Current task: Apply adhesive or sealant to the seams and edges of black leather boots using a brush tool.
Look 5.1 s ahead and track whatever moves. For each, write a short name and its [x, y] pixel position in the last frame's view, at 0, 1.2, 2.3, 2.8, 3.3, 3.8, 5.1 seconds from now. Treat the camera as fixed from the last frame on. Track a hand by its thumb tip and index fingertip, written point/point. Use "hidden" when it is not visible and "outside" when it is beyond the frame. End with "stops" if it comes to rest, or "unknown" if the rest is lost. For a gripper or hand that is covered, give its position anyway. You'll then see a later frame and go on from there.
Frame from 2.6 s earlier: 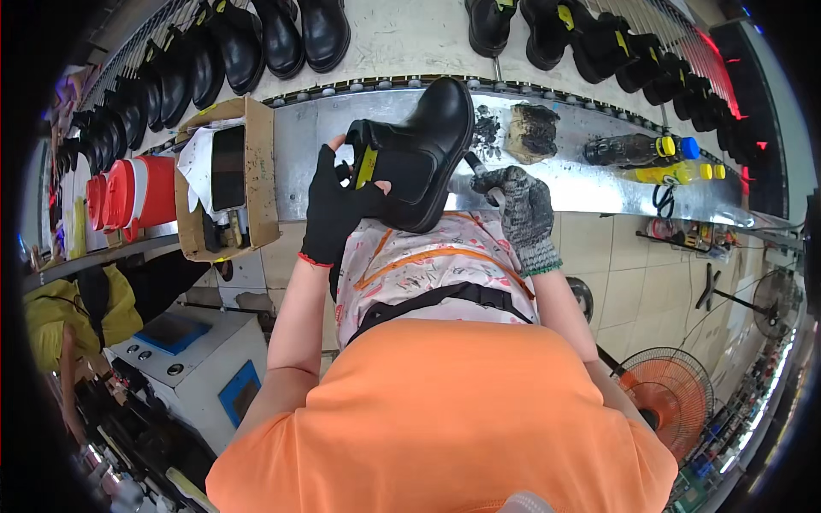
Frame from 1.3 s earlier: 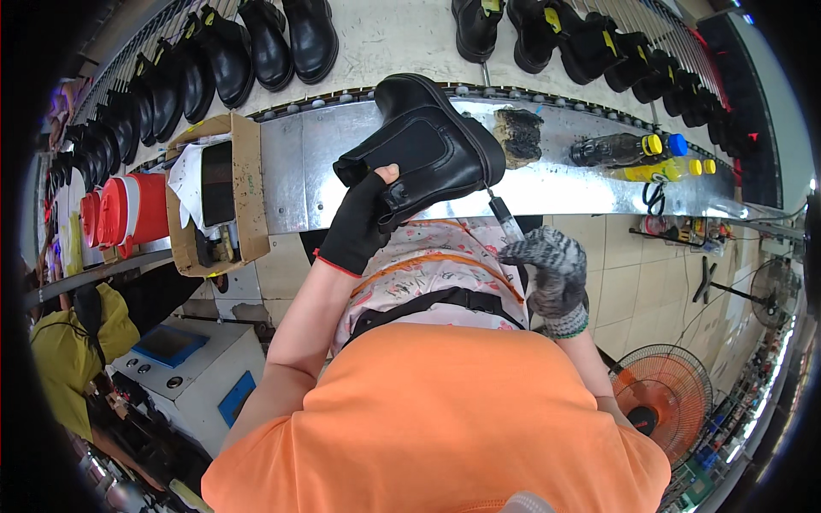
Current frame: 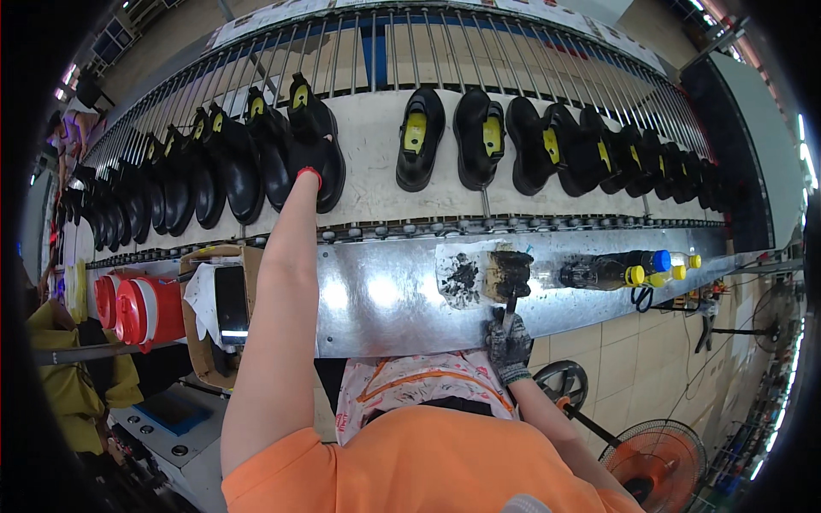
black leather ankle boot: [316, 144] [370, 304] [362, 354] [372, 356] [373, 357] [359, 314] [347, 267]
clear plastic syringe applicator: [509, 312] [517, 314] [512, 307] [452, 309] [445, 306] [425, 290] [427, 313]
left hand: [331, 132]/[294, 119] [328, 249]/[339, 224] [279, 310]/[349, 318] [291, 322]/[360, 325] [289, 329]/[359, 329] [259, 246]/[328, 284] [238, 203]/[284, 212]
right hand: [490, 323]/[495, 314] [504, 328]/[514, 312] [511, 329]/[512, 318] [465, 368]/[465, 337] [458, 356]/[454, 331] [434, 329]/[437, 322] [444, 320]/[439, 325]

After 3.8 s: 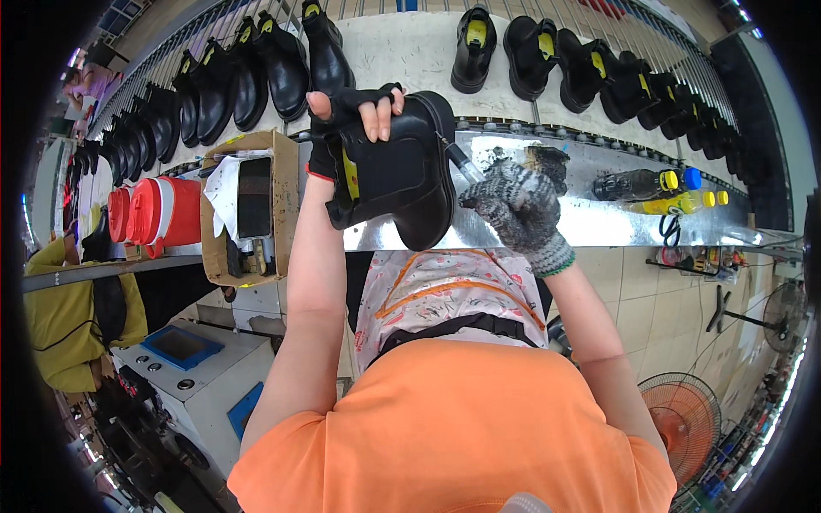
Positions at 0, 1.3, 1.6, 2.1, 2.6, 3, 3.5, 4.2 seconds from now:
black leather ankle boot: [398, 169] [378, 162] [385, 163] [391, 177] [420, 196] [414, 197] [424, 199] [432, 186]
clear plastic syringe applicator: [464, 164] [460, 207] [465, 209] [495, 206] [492, 209] [463, 205] [483, 229] [511, 245]
left hand: [298, 98]/[366, 142] [269, 97]/[318, 105] [306, 106]/[325, 104] [335, 153]/[311, 146] [394, 230]/[356, 214] [388, 250]/[365, 217] [416, 263]/[412, 234] [421, 230]/[431, 215]
right hand: [472, 207]/[475, 200] [479, 214]/[472, 223] [488, 208]/[476, 220] [506, 204]/[500, 203] [502, 198]/[483, 204] [482, 215]/[468, 223] [504, 232]/[498, 236] [523, 282]/[516, 278]

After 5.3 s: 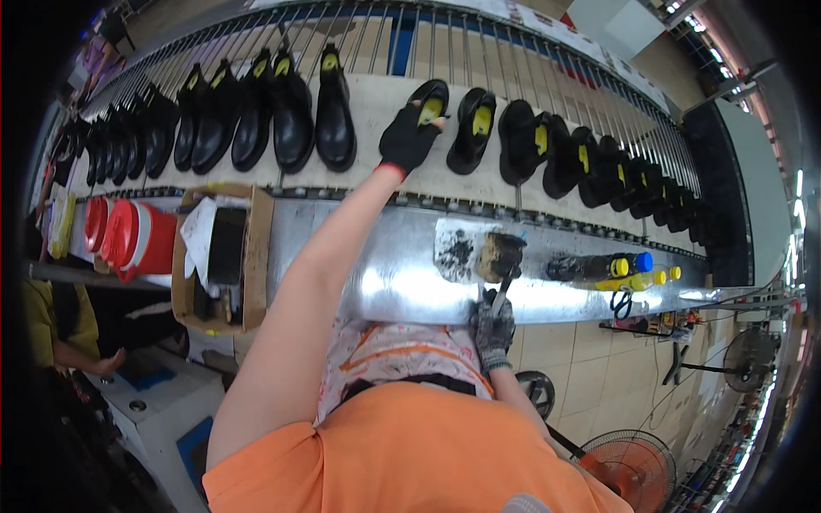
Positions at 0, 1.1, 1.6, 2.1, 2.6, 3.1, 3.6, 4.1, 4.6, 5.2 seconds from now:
black leather ankle boot: [421, 118] [435, 136] stops
black leather ankle boot: [335, 115] [324, 167] [360, 254] [357, 256] [374, 265] [393, 273] [391, 272] [389, 271] [360, 250] [346, 234]
clear plastic syringe applicator: [503, 287] [493, 291] [498, 293] [507, 291] [501, 288] [482, 259] [460, 252] [454, 249] [421, 247] [405, 273]
left hand: [436, 124]/[409, 107] [332, 210]/[300, 171] [362, 262]/[354, 231] [373, 158]/[390, 190] [320, 179]/[342, 238] [352, 188]/[365, 251] [351, 188]/[367, 251] [351, 189]/[364, 252] [309, 158]/[325, 215] [275, 154]/[296, 195]
right hand: [483, 301]/[489, 297] [478, 298]/[480, 298] [492, 307]/[510, 291] [498, 313]/[513, 290] [496, 316]/[496, 304] [485, 311]/[487, 287] [456, 317]/[463, 278] [453, 309]/[458, 274] [428, 286]/[420, 270] [415, 294]/[418, 294]

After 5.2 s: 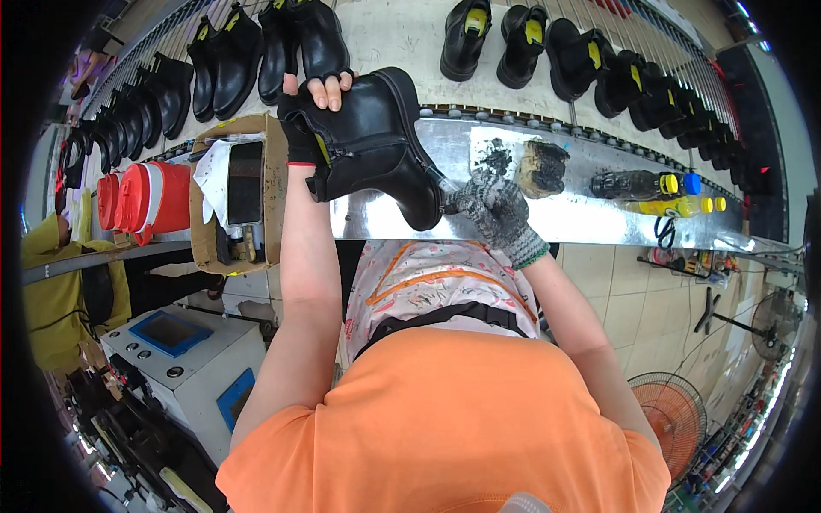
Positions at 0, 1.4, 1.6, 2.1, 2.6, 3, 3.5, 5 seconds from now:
black leather ankle boot: [375, 144] [386, 141] [385, 155] [414, 186] [430, 199] [436, 200] [451, 183] hidden
clear plastic syringe applicator: [444, 185] [487, 196] [494, 201] [495, 197] [483, 221] [498, 241] [522, 249] [521, 243]
left hand: [287, 75]/[315, 111] [329, 78]/[312, 77] [343, 112]/[305, 107] [385, 193]/[334, 162] [412, 244]/[405, 211] [427, 237]/[426, 215] [432, 204]/[444, 201] [500, 252]/[512, 224]
right hand: [456, 208]/[459, 208] [504, 195]/[490, 207] [509, 194]/[495, 199] [509, 187]/[492, 193] [497, 230]/[493, 229] [520, 253]/[508, 260] [532, 279]/[523, 280] [530, 264]/[553, 197]

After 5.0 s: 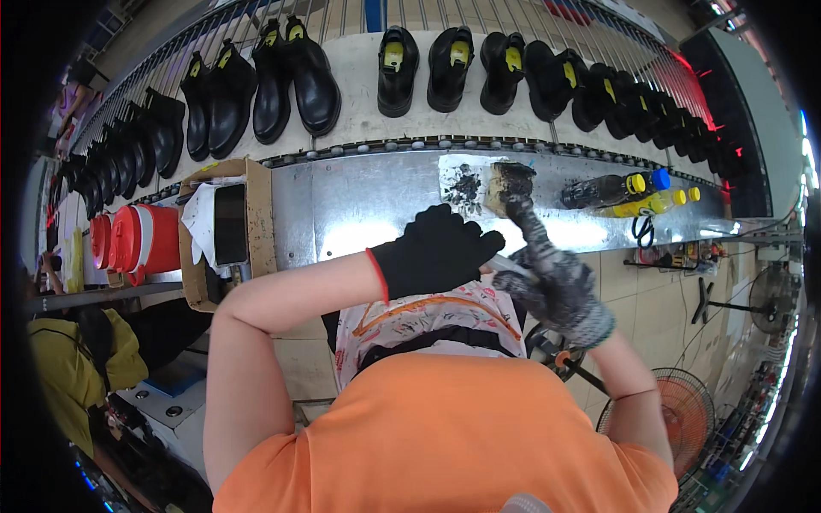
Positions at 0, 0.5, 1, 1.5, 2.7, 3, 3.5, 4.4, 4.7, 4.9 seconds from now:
clear plastic syringe applicator: [496, 264] [497, 312] [396, 154] [420, 177] [464, 171] [463, 163] [446, 149] [393, 179] [398, 176] [399, 175]
syringe plunger: hidden [522, 314] [549, 196] [477, 178] [490, 183] [505, 178] [521, 178] [464, 226] stops
left hand: [477, 275]/[486, 247] [466, 322]/[461, 282] [400, 180]/[386, 141] [430, 185]/[417, 163] [473, 186]/[471, 165] [472, 177]/[468, 152] [464, 156]/[458, 168] [414, 183]/[409, 188] [417, 183]/[424, 187] [418, 181]/[427, 180]
right hand: [506, 284]/[523, 216] [526, 346]/[533, 296] [570, 229]/[563, 190] [489, 189]/[492, 168] [496, 182]/[498, 166] [500, 188]/[503, 163] [520, 192]/[521, 176] [521, 217]/[539, 197] [591, 192]/[625, 198] [590, 178]/[617, 183]

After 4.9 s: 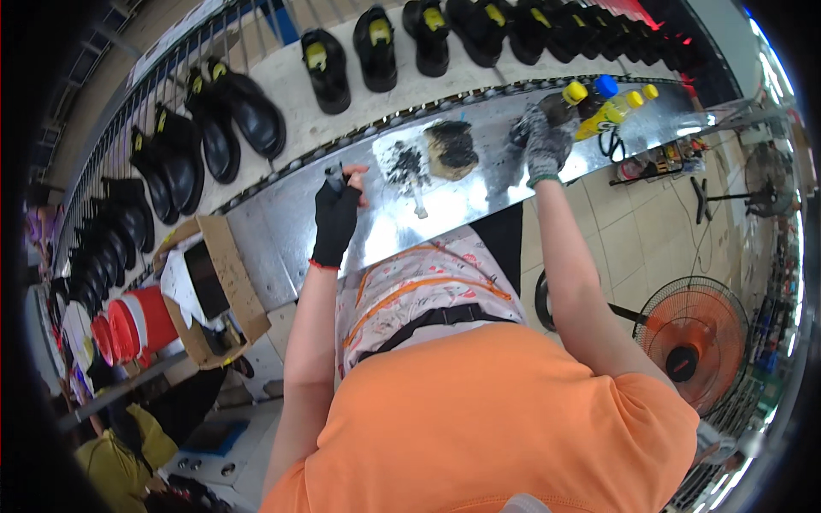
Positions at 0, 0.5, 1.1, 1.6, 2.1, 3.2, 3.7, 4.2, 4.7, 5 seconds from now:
clear plastic syringe applicator: [335, 177] [318, 169] [288, 156] [399, 166] [407, 162] [407, 160] [409, 161] [407, 162] [411, 158] [412, 154]
plastic bottle of dark liquid: [552, 112] [422, 173] [423, 177] [435, 133] [430, 106] [425, 106] [418, 109] [427, 110] [423, 129] [426, 139]
yellow bottle cap: [575, 92] [390, 125] [325, 147] hidden hidden hidden hidden hidden hidden hidden
left hand: [355, 175]/[365, 171] [356, 161]/[362, 114] [333, 148]/[334, 126] [417, 180]/[417, 158] [422, 175]/[421, 161] [428, 172]/[428, 152] [431, 174]/[427, 145] [428, 172]/[427, 149] [430, 173]/[421, 139] [427, 170]/[425, 149]
right hand: [534, 110]/[566, 106] [426, 201]/[416, 133] [419, 207]/[428, 142] [470, 127]/[435, 87] [471, 98]/[419, 78] [481, 94]/[426, 68] [475, 96]/[425, 70] [488, 99]/[429, 66] [471, 113]/[431, 74] [469, 147]/[437, 87]

